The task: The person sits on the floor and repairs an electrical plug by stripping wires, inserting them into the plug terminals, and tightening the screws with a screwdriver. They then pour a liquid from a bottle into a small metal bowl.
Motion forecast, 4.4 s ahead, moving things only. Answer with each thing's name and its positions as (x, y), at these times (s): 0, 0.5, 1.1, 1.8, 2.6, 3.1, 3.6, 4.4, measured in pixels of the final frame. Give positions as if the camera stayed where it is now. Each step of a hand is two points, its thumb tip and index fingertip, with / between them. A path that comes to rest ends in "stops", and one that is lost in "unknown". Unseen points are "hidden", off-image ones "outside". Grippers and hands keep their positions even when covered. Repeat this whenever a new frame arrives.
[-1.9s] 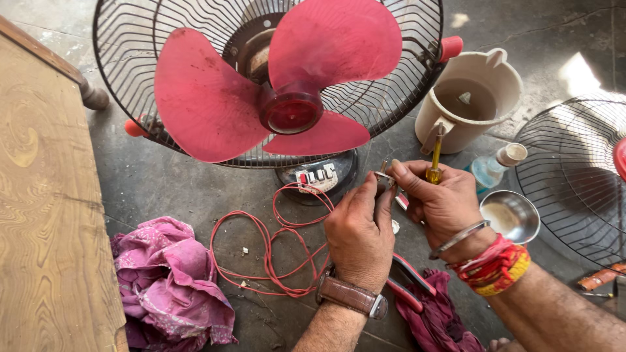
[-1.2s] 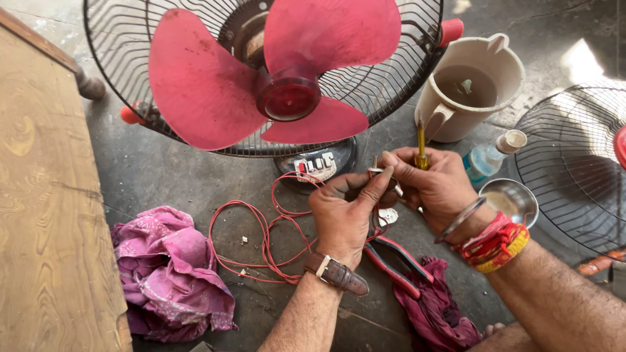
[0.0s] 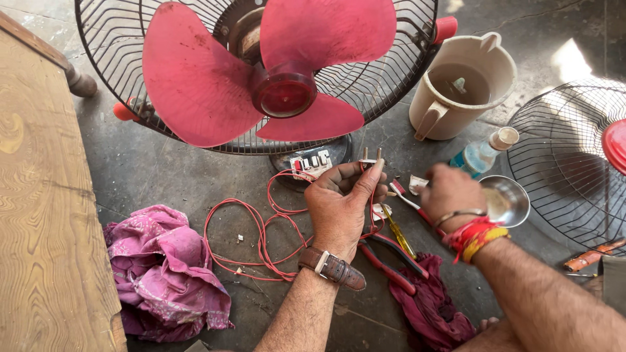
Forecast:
two-pin plug on red cord: (371, 161) (372, 160) (386, 163) (393, 230) (400, 195) (398, 198) (410, 197) (405, 201)
white plug casing base: (418, 184) (412, 180) (391, 170) (399, 269) (398, 223) (377, 210) (401, 210) (398, 213)
left hand: (375, 168)/(373, 167) (379, 170)/(375, 165) (393, 182)/(383, 167) (396, 245)/(386, 217) (383, 210)/(370, 174) (366, 207)/(367, 181) (391, 211)/(393, 184) (386, 208)/(392, 188)
right hand: (414, 188)/(429, 181) (409, 185)/(419, 177) (410, 159)/(402, 150) (441, 233)/(421, 193) (425, 189)/(418, 177) (424, 188)/(410, 175) (434, 185)/(421, 171) (421, 183)/(411, 170)

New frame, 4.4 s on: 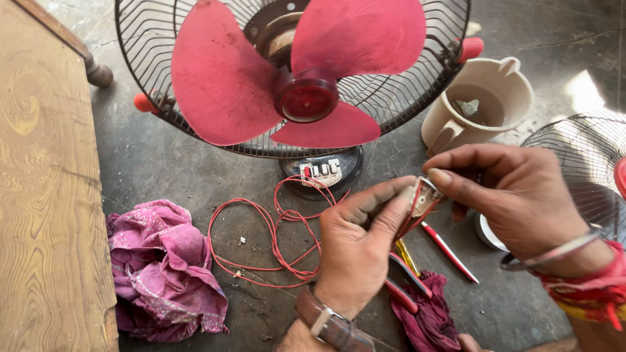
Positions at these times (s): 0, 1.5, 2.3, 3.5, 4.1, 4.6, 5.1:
two-pin plug on red cord: (425, 194) (424, 194) (423, 195) (423, 194) (411, 194) (398, 191) (399, 194)
white plug casing base: (423, 198) (421, 198) (422, 195) (422, 195) (410, 195) (396, 193) (397, 195)
left hand: (408, 197)/(415, 179) (428, 210)/(421, 179) (413, 205)/(404, 193) (407, 196)/(395, 203) (393, 193)/(401, 196) (385, 192)/(393, 197) (377, 192)/(397, 202)
right hand: (441, 178)/(432, 166) (439, 181)/(426, 172) (439, 179)/(421, 178) (435, 182)/(422, 179) (425, 184)/(412, 180) (406, 187)/(397, 178) (400, 186)/(396, 184)

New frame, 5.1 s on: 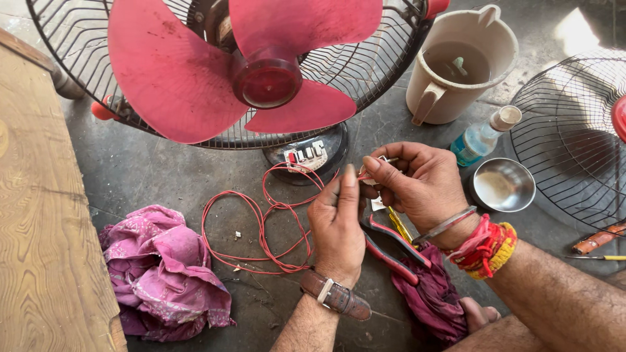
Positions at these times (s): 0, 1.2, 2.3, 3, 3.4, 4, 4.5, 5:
two-pin plug on red cord: (373, 170) (356, 171) (361, 174) (372, 176) (367, 177) (349, 177) (356, 177) (331, 171)
white plug casing base: (371, 172) (353, 172) (359, 175) (371, 178) (362, 178) (348, 177) (355, 178) (329, 171)
left hand: (349, 171)/(372, 179) (336, 162)/(347, 182) (350, 170)/(348, 181) (358, 172)/(364, 180) (358, 171)/(365, 183) (334, 166)/(340, 181) (344, 169)/(345, 179) (316, 160)/(320, 174)
right hand: (373, 162)/(370, 161) (362, 196)/(352, 150) (365, 177)/(355, 162) (373, 165)/(371, 165) (372, 169)/(367, 169) (369, 179)/(358, 140) (359, 172)/(350, 171) (386, 206)/(397, 181)

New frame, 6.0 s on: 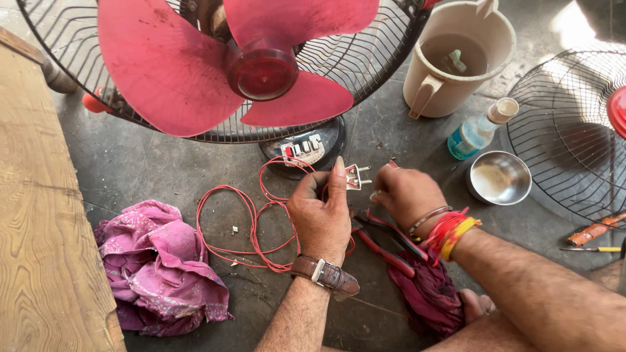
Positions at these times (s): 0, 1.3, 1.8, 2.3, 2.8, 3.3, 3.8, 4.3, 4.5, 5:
two-pin plug on red cord: (352, 177) (355, 179) (348, 177) (348, 175) (347, 177) (350, 179) (352, 177) (353, 175) (356, 174) (364, 168)
white plug casing base: (351, 178) hidden hidden hidden hidden hidden hidden hidden hidden (361, 164)
white plug cover: hidden (357, 178) (351, 175) (349, 174) (348, 175) (352, 178) (353, 176) (354, 173) (357, 172) (369, 169)
left hand: (341, 165)/(341, 184) (337, 165)/(338, 185) (334, 164)/(337, 184) (336, 162)/(339, 181) (335, 165)/(338, 183) (337, 165)/(340, 185) (337, 166)/(343, 184) (329, 163)/(342, 178) (334, 162)/(348, 179) (365, 173)/(348, 173)
right hand: (376, 200)/(384, 191) (355, 195)/(347, 164) (357, 193)/(343, 144) (355, 192)/(359, 112) (353, 193)/(356, 115) (355, 195)/(342, 172) (360, 192)/(348, 171) (361, 187)/(351, 168) (363, 188)/(355, 168) (367, 185)/(364, 131)

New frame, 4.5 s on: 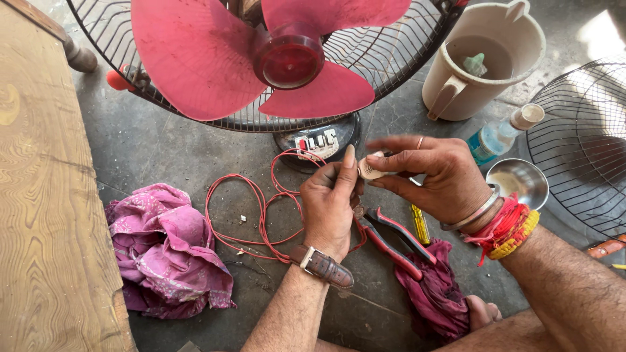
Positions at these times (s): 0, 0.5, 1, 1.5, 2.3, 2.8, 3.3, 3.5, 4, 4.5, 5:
two-pin plug on red cord: (372, 168) (382, 162) (384, 163) (381, 163) (385, 159) (385, 174) (389, 166) (392, 152) (376, 162) (379, 160) (369, 163)
white plug casing base: hidden (379, 158) (382, 158) (378, 159) (381, 157) (381, 179) (385, 171) (388, 154) (375, 158) (377, 156) (366, 161)
white plug cover: (372, 167) (386, 164) (385, 167) (383, 164) (386, 159) (387, 172) (390, 164) (394, 150) (378, 163) (381, 163) (371, 165)
left hand: (350, 155)/(362, 173) (383, 168)/(365, 167) (385, 170)/(368, 164) (387, 170)/(367, 166) (384, 169)/(371, 158) (372, 159)/(361, 165) (365, 150)/(368, 142) (355, 153)/(329, 151) (379, 164)/(362, 162) (382, 167)/(365, 156) (377, 169)/(369, 151)
right hand: (379, 183)/(372, 162) (383, 180)/(384, 125) (401, 177)/(388, 149) (398, 169)/(387, 145) (392, 162)/(381, 141) (397, 166)/(373, 163) (403, 155)/(378, 152) (409, 145)/(392, 135) (392, 171)/(389, 153) (397, 169)/(395, 157) (389, 174)/(391, 164)

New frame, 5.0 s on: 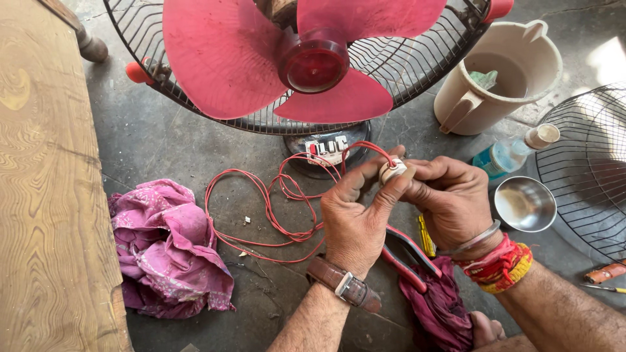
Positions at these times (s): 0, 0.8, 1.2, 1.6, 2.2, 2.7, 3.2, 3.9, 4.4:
two-pin plug on red cord: (393, 171) (400, 183) (395, 180) (396, 185) (422, 203) (420, 203) (391, 183) (392, 182) (395, 176)
white plug casing base: (390, 168) (398, 180) (393, 177) (395, 182) (421, 197) (418, 198) (389, 180) (390, 178) (393, 174)
white plug cover: (395, 173) (400, 186) (395, 183) (397, 187) (422, 206) (419, 205) (392, 186) (393, 184) (396, 176)
left hand: (405, 177)/(396, 159) (404, 184)/(400, 166) (405, 179)/(395, 168) (403, 183)/(399, 170) (426, 212)/(432, 196) (426, 209)/(435, 197) (405, 185)/(402, 174) (402, 190)/(366, 124) (402, 190)/(397, 175)
right hand: (412, 183)/(415, 173) (414, 172)/(403, 166) (417, 173)/(411, 163) (401, 169)/(401, 163) (439, 191)/(422, 184) (426, 190)/(421, 186) (428, 170)/(407, 148) (405, 186)/(399, 172) (412, 171)/(399, 165)

